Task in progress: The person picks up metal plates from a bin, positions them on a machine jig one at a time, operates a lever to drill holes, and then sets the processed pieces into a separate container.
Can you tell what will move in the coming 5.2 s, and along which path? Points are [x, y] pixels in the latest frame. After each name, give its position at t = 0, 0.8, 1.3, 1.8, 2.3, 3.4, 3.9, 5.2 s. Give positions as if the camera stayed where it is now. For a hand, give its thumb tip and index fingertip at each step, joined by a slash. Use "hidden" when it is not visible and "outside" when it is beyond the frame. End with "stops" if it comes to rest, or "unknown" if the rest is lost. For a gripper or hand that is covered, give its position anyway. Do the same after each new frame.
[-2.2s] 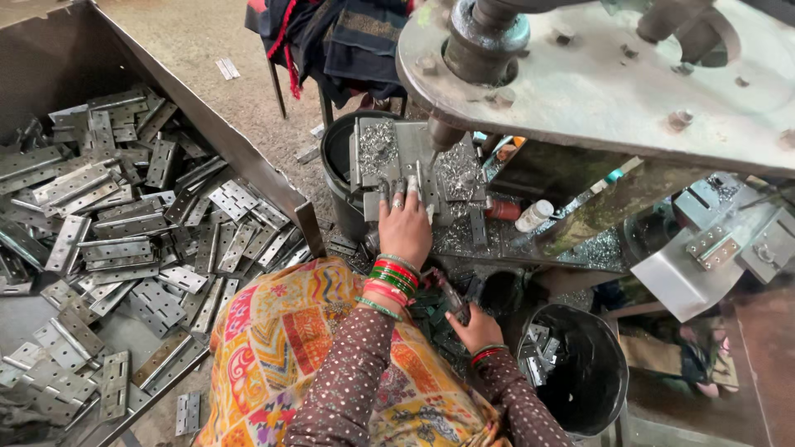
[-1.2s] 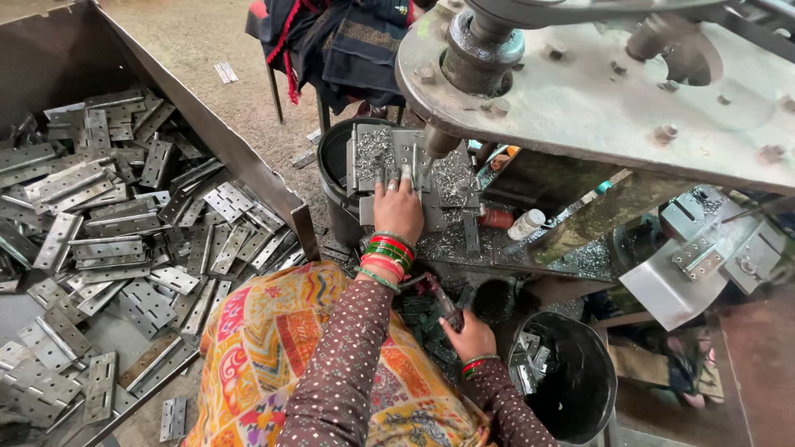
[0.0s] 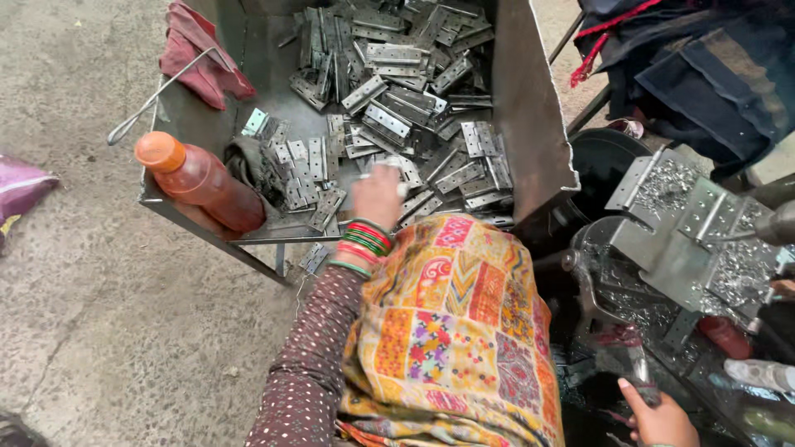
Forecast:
drill press lever handle: [641, 370] [649, 385] [635, 385] [629, 389] [619, 391] [622, 391] [614, 392] [632, 389]
steel hinge plate: [709, 214] [709, 214] [709, 214] [709, 214] [731, 224] hidden hidden hidden
steel hinge plate: [397, 171] [422, 153] [707, 285] [700, 268] [707, 267] [721, 252] [724, 239] [674, 277]
left hand: [395, 188]/[392, 172] [396, 159]/[394, 152] [676, 324]/[698, 308] [674, 301]/[675, 282] [681, 297]/[683, 280] [688, 282]/[684, 273] [703, 269]/[685, 265] [672, 311]/[659, 263]
right hand: [621, 380]/[630, 401] [630, 398]/[639, 420] [619, 395]/[640, 411] [613, 397]/[633, 419] [601, 399]/[614, 414] [605, 403]/[612, 416] [596, 399]/[606, 411] [614, 396]/[635, 414]

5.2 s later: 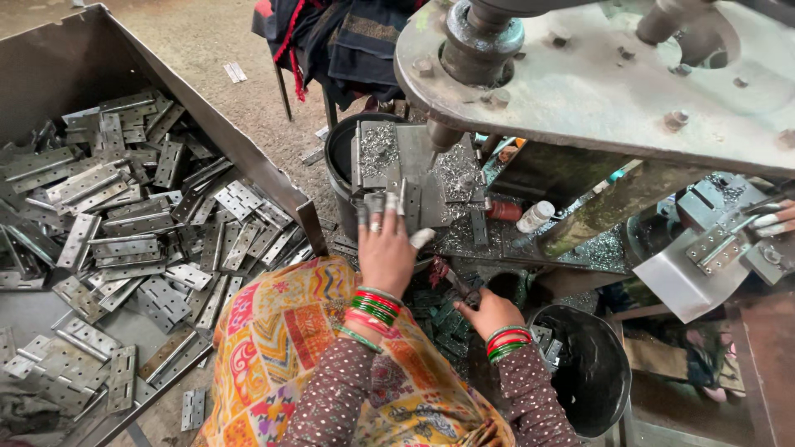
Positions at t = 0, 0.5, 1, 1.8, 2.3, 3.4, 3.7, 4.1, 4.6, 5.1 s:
drill press lever handle: [462, 288] [461, 291] [464, 287] [457, 304] [457, 303] [464, 277] [458, 271] [464, 271] [460, 287] [463, 289]
steel hinge plate: [405, 205] [422, 183] [424, 182] [425, 173] [422, 159] [414, 145] stops
steel hinge plate: [122, 377] [122, 377] [122, 377] [122, 377] [122, 377] [122, 377] [101, 401] [136, 370] [264, 224] [426, 202]
left hand: [421, 228]/[389, 204] [429, 211]/[419, 195] [431, 212]/[422, 209] [423, 200]/[417, 193] [422, 191]/[419, 189] [305, 232]/[303, 220] [95, 396]/[79, 390] [126, 390]/[124, 387] [259, 261]/[258, 235] [424, 232]/[425, 212]
right hand: [456, 304]/[478, 301] [456, 307]/[472, 305] [459, 304]/[478, 301] [450, 317]/[469, 313] [452, 316]/[472, 316] [455, 292]/[480, 298] [454, 290]/[474, 295] [461, 288]/[483, 293] [456, 302]/[478, 301] [461, 307]/[483, 303]

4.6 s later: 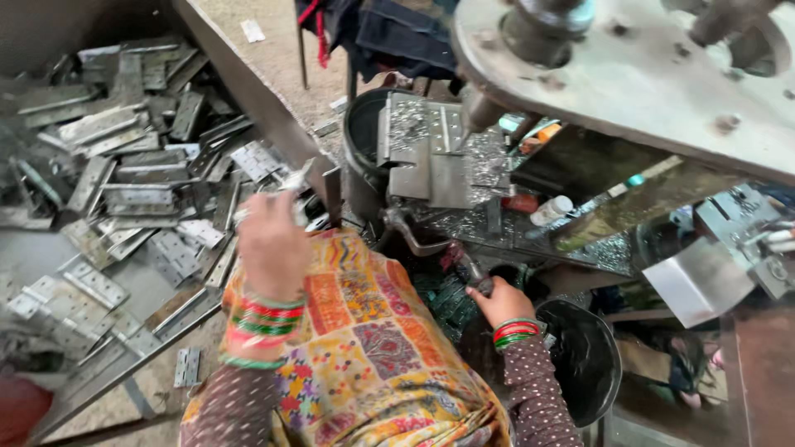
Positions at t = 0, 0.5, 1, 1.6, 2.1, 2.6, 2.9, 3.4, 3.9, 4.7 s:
drill press lever handle: [473, 274] [477, 277] [485, 285] [481, 283] [478, 276] [476, 281] [474, 281] [471, 287] [470, 291] [481, 278]
steel hinge plate: [445, 129] [445, 129] [445, 129] [445, 129] [445, 129] [449, 123] [448, 120] [450, 118] [453, 111] hidden
steel hinge plate: [288, 189] [450, 186] [466, 206] [505, 231] [450, 188] [450, 168] [449, 166] [451, 161] [454, 155] [455, 139]
left hand: [287, 224]/[290, 198] [451, 215]/[454, 194] [489, 231]/[489, 210] [531, 254]/[533, 236] [460, 226]/[455, 202] [453, 198]/[447, 185] [456, 198]/[447, 186] [455, 197]/[448, 189] [453, 186]/[448, 180] [449, 176]/[448, 176]

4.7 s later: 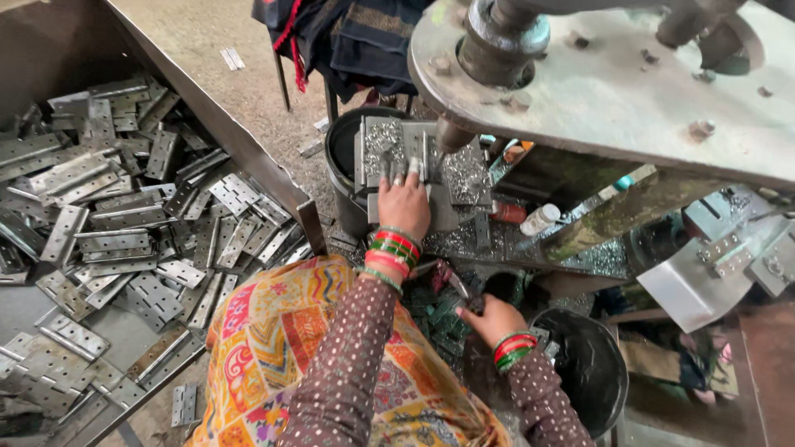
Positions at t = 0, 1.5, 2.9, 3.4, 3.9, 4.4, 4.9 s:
drill press lever handle: [463, 292] [460, 294] [456, 303] [456, 305] [451, 306] [462, 272] [462, 272]
steel hinge plate: [425, 154] [415, 197] [425, 165] [424, 157] [420, 151] [418, 138] [418, 138]
left hand: [419, 194]/[418, 193] [433, 218]/[410, 189] [423, 207]/[422, 205] [420, 200]/[418, 198] [419, 189]/[417, 187] [425, 289]/[427, 270] [467, 326]/[476, 293]
right hand: [458, 311]/[476, 311] [454, 311]/[476, 308] [448, 319]/[466, 314] [449, 316]/[466, 318] [447, 320]/[464, 320] [482, 288]/[491, 260] [496, 273]/[484, 260]

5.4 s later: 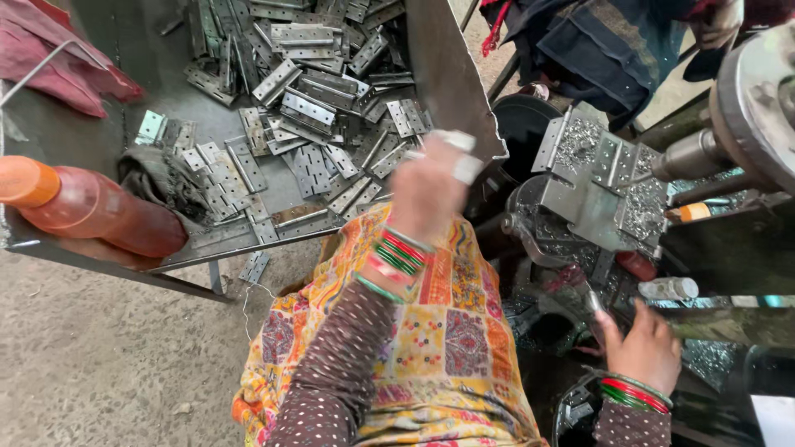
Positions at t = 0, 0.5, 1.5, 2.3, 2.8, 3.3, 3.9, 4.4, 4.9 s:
drill press lever handle: [595, 308] [602, 313] [599, 323] [591, 324] [577, 328] [561, 332] stops
steel hinge plate: [612, 164] [612, 164] [612, 164] [612, 164] [628, 164] [631, 164] [640, 155] hidden hidden
steel hinge plate: [311, 169] [317, 151] [611, 215] [637, 219] [634, 214] [635, 209] [642, 199] [646, 189] [655, 177]
left hand: [459, 174]/[455, 172] [328, 159]/[326, 160] [580, 210]/[592, 196] [617, 250]/[609, 232] [618, 245]/[611, 232] [619, 242]/[609, 233] [625, 231]/[612, 227] [618, 222]/[607, 222] [626, 215]/[614, 215]
right hand: [605, 312]/[639, 299] [592, 323]/[618, 328] [586, 337]/[617, 348] [577, 339]/[607, 350] [567, 338]/[591, 349] [548, 339]/[565, 350] stops

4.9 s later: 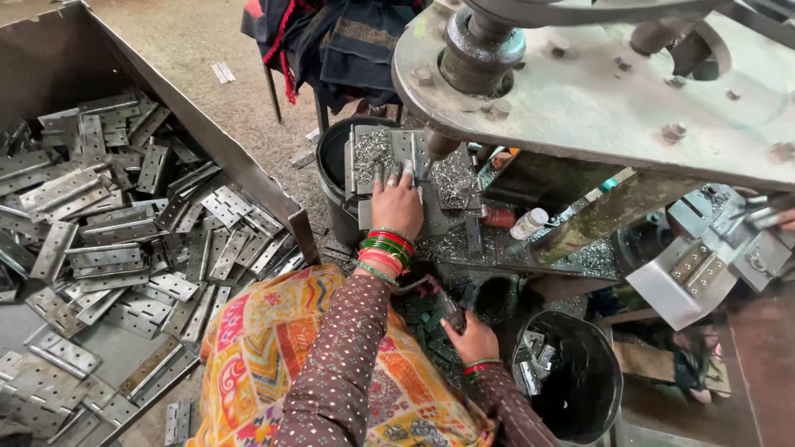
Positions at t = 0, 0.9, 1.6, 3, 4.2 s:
steel hinge plate: [412, 154] [430, 219] [414, 215] [415, 182] [410, 156]
left hand: [416, 194]/[411, 197] [431, 232]/[435, 220] [422, 253]/[407, 232] [419, 221]/[414, 215] [416, 202]/[411, 204]
right hand: [443, 323]/[458, 323] [450, 309]/[474, 309] [450, 312]/[472, 307] [452, 318]/[472, 319] [451, 320]/[469, 319]

